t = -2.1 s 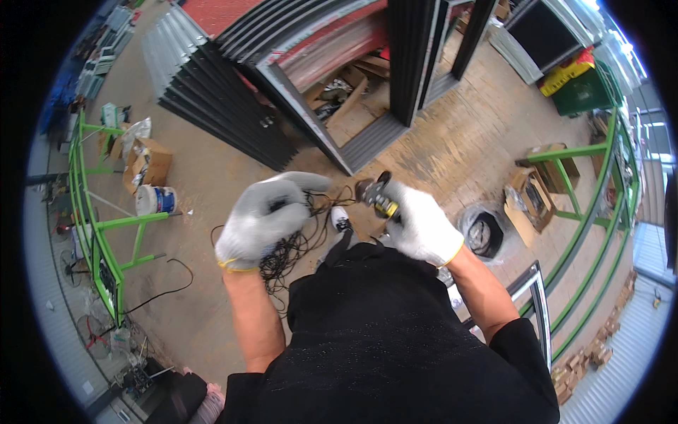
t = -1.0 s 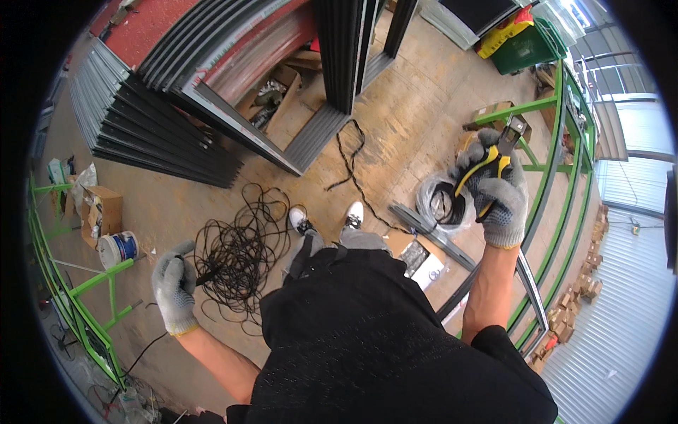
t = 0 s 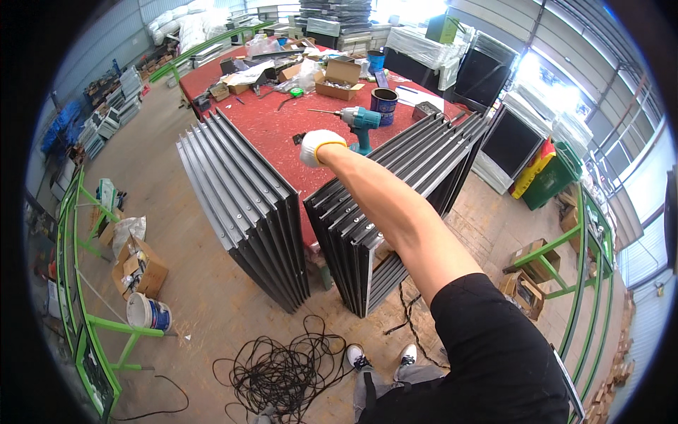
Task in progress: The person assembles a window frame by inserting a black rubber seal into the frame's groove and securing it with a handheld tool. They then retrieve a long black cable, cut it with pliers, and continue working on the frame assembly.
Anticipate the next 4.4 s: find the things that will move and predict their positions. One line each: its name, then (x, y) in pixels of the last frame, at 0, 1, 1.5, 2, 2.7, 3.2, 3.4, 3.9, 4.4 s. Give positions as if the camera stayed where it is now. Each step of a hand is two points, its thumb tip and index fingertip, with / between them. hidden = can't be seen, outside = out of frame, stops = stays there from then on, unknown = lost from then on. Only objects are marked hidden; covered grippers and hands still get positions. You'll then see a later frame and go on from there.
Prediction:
yellow-handled cutting pliers: (301, 139) (316, 192) (316, 192) (316, 192) (316, 192) hidden hidden hidden hidden
long black rubber seal strip: (409, 323) (409, 323) (394, 347) (434, 342) (455, 334) (530, 277) (548, 258) (582, 225) (596, 248)
short black rubber strip: hidden (290, 405) hidden hidden (434, 349) hidden hidden hidden hidden
left hand: (259, 417)/(268, 418) (293, 417)/(273, 409) (308, 388)/(298, 383) (391, 345)/(386, 345) (431, 351)/(422, 351) (459, 265)/(456, 261) (471, 238)/(463, 233) (548, 174)/(519, 170) (621, 130)/(600, 95)
right hand: (309, 158)/(310, 150) (438, 355)/(438, 359) (462, 380)/(463, 384) (441, 358)/(443, 355) (472, 327)/(462, 326) (618, 273)/(616, 275) (636, 271)/(634, 276) (643, 267)/(642, 260) (634, 252)/(634, 247)

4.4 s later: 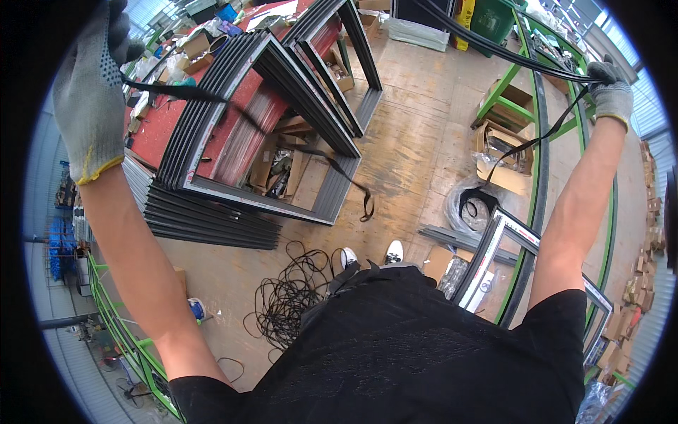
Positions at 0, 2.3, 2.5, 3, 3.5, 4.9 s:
long black rubber seal strip: (482, 42) (437, 97) (436, 102) (500, 88) (443, 165) (443, 165)
right hand: (610, 65)/(606, 57) (558, 28)/(549, 30) (536, 43)/(533, 51) (548, 87)/(552, 98) (409, 208)/(410, 217) (340, 292)/(339, 290)

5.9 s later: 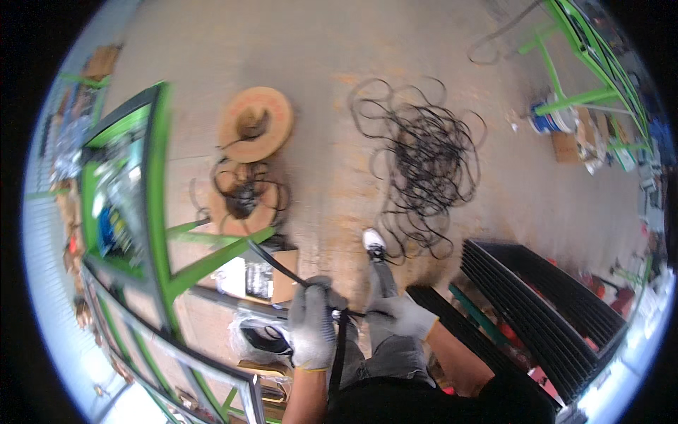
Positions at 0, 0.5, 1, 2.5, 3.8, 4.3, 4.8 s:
yellow-handled cutting pliers: hidden hidden hidden outside (594, 416) outside outside
short curved black rubber offcut: (297, 279) (340, 380) (366, 410) outside outside outside outside
left hand: (311, 284)/(325, 281) (301, 416)/(306, 401) outside/(367, 418) outside/(444, 421) outside outside outside
right hand: (370, 321)/(369, 313) (356, 390)/(356, 381) (382, 393)/(381, 387) outside outside outside outside

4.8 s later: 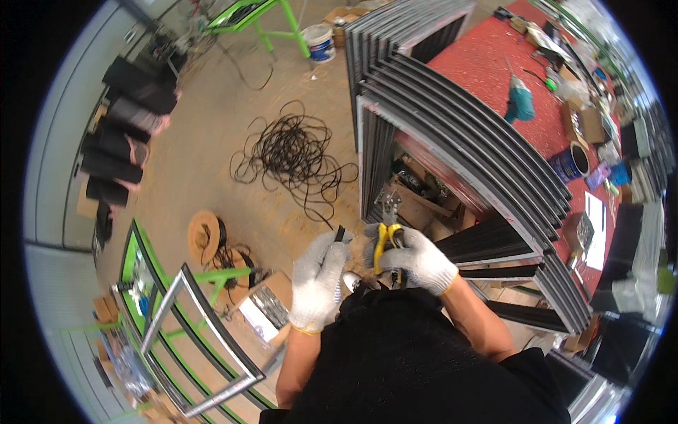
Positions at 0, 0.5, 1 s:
yellow-handled cutting pliers: (388, 231) (380, 259) (378, 264)
short curved black rubber offcut: (339, 235) (346, 263) (347, 269)
left hand: (344, 247)/(347, 239) (340, 274)/(340, 264) (345, 285)/(342, 270)
right hand: (379, 257)/(370, 235) (400, 283)/(379, 249) (406, 279)/(376, 251)

